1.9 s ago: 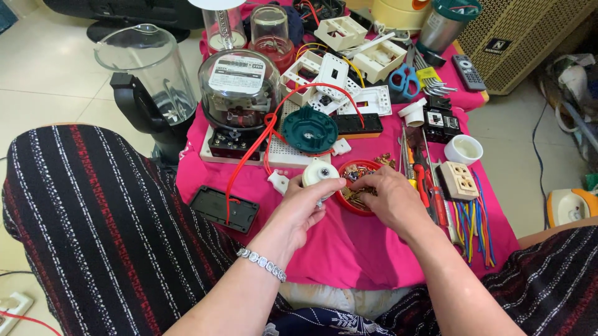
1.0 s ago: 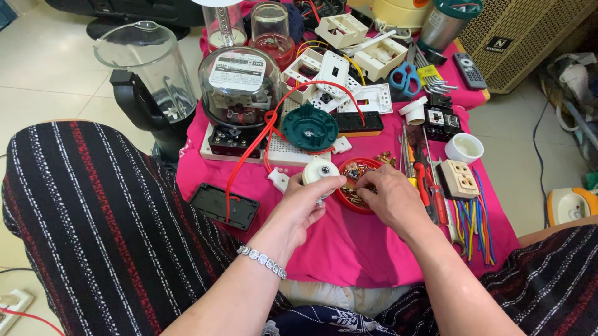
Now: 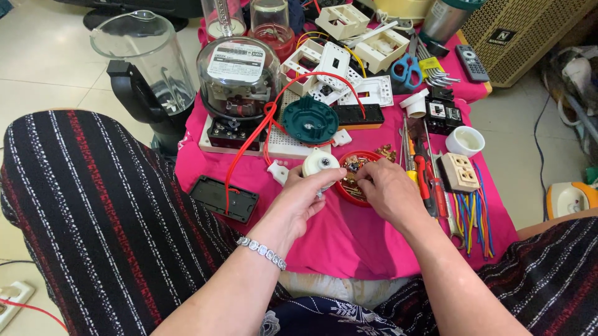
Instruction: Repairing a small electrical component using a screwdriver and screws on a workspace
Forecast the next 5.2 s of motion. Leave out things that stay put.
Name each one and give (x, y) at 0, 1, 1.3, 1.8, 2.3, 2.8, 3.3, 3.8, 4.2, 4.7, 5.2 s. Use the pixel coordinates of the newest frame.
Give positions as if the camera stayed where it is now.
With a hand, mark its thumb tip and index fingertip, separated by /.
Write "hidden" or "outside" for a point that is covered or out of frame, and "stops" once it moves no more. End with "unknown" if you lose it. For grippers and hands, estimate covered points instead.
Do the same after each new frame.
right hand: (361, 183)/(360, 182) (353, 183)/(351, 180) (371, 174)/(368, 172) (398, 169)/(382, 164) (399, 169)/(378, 165) (399, 171)/(378, 168) (402, 169)/(379, 166) (401, 167)/(378, 166) (397, 170)/(374, 163) (393, 172)/(368, 163) (393, 173)/(372, 166)

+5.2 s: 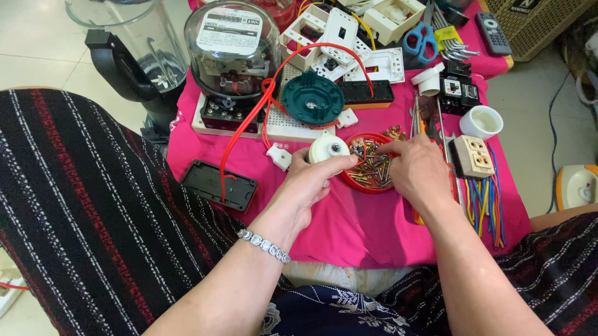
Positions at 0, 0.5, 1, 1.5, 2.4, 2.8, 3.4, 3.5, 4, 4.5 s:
right hand: (403, 159)/(380, 151) (412, 156)/(391, 146) (407, 161)/(383, 147) (402, 161)/(376, 146) (390, 155)/(371, 141) (387, 158)/(364, 142) (387, 161)/(363, 148) stops

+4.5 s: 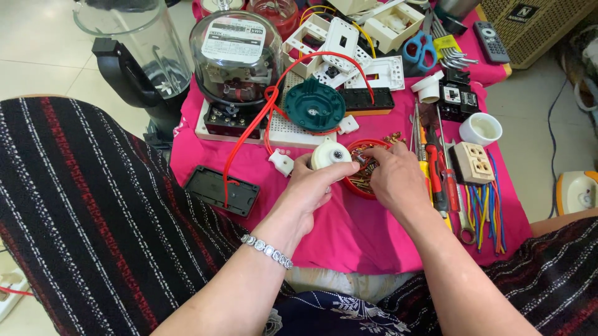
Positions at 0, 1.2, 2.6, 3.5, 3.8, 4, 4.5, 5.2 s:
right hand: (384, 168)/(365, 155) (384, 166)/(360, 150) (360, 158)/(359, 157) (340, 140)/(340, 139) (342, 142)/(343, 140) stops

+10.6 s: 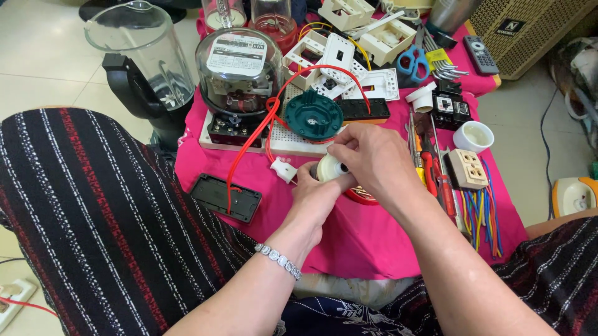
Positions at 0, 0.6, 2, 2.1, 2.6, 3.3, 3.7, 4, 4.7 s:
small motor with white round cap: (331, 169) (329, 169) (328, 168) (328, 167) (327, 168) (327, 167) (327, 168) (328, 169) (322, 159)
left hand: (364, 177)/(321, 164) (361, 176)/(322, 164) (359, 176)/(321, 162) (359, 177)/(321, 163) (359, 175)/(322, 163) (359, 176)/(323, 162) (359, 176)/(323, 163) (357, 178)/(322, 164) (349, 157)/(316, 165)
right hand: (336, 152)/(337, 150) (332, 146)/(342, 155) (341, 146)/(345, 151) (342, 143)/(346, 150) (339, 144)/(347, 151) (343, 141)/(348, 147) (342, 148)/(347, 149) (342, 146)/(351, 148) (392, 161)/(392, 161)

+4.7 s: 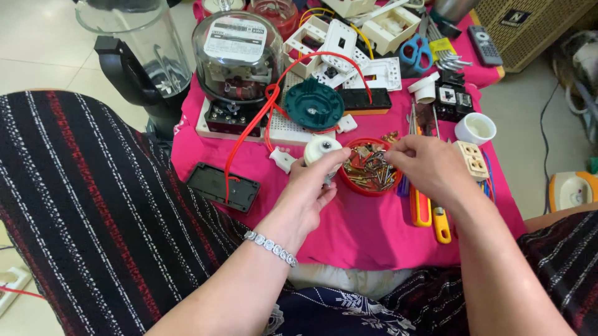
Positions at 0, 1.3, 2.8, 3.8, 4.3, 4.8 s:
left hand: (349, 152)/(315, 160) (342, 143)/(313, 159) (346, 142)/(314, 157) (350, 138)/(319, 154) (339, 134)/(315, 153) (344, 139)/(317, 155)
right hand: (392, 157)/(393, 157) (369, 164)/(368, 164) (362, 153)/(363, 151) (356, 150)/(359, 147) (355, 150)/(360, 147) (361, 154)/(365, 153)

